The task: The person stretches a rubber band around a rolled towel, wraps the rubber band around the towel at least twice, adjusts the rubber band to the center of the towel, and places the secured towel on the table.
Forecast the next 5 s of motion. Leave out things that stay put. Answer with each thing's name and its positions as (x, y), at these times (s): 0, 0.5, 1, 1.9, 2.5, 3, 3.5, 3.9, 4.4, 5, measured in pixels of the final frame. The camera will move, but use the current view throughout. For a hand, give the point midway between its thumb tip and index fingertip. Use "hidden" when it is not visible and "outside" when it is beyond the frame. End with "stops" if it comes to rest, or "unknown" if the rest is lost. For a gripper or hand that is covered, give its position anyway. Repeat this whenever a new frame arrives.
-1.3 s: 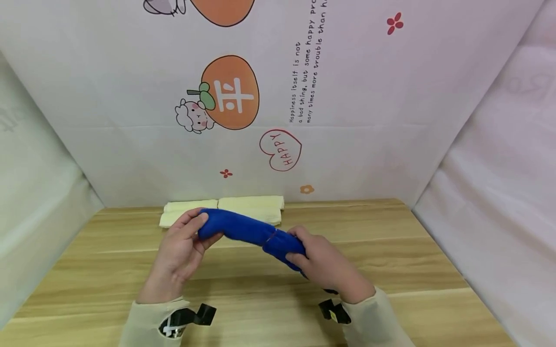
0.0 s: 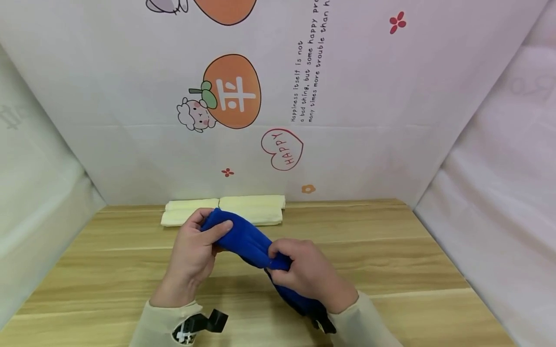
rolled blue towel with rubber band: (267, 258) (269, 258) (259, 258) (263, 240) (258, 221) (263, 221) (265, 228) (239, 222) (221, 241) (214, 235)
left hand: (231, 219) (225, 218) (219, 215) (209, 212) (202, 206) (201, 210) (211, 223) (183, 221) (168, 239) (175, 236)
right hand: (277, 265) (282, 268) (275, 250) (295, 258) (324, 214) (332, 215) (328, 213) (308, 214) (281, 232) (263, 236)

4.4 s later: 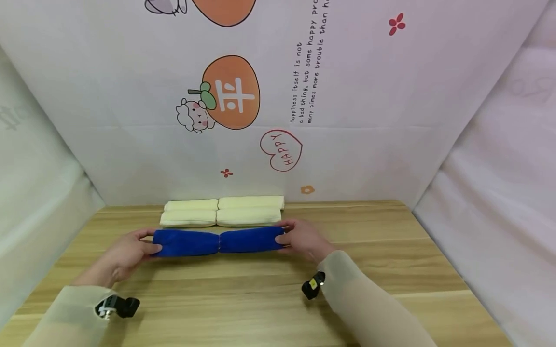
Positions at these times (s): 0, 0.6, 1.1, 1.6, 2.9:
rolled blue towel with rubber band: (220, 242) (213, 235) stops
left hand: (167, 240) (173, 237) (195, 236) (198, 234) (201, 237)
right hand: (280, 232) (262, 237) (258, 241) (259, 242) (261, 247)

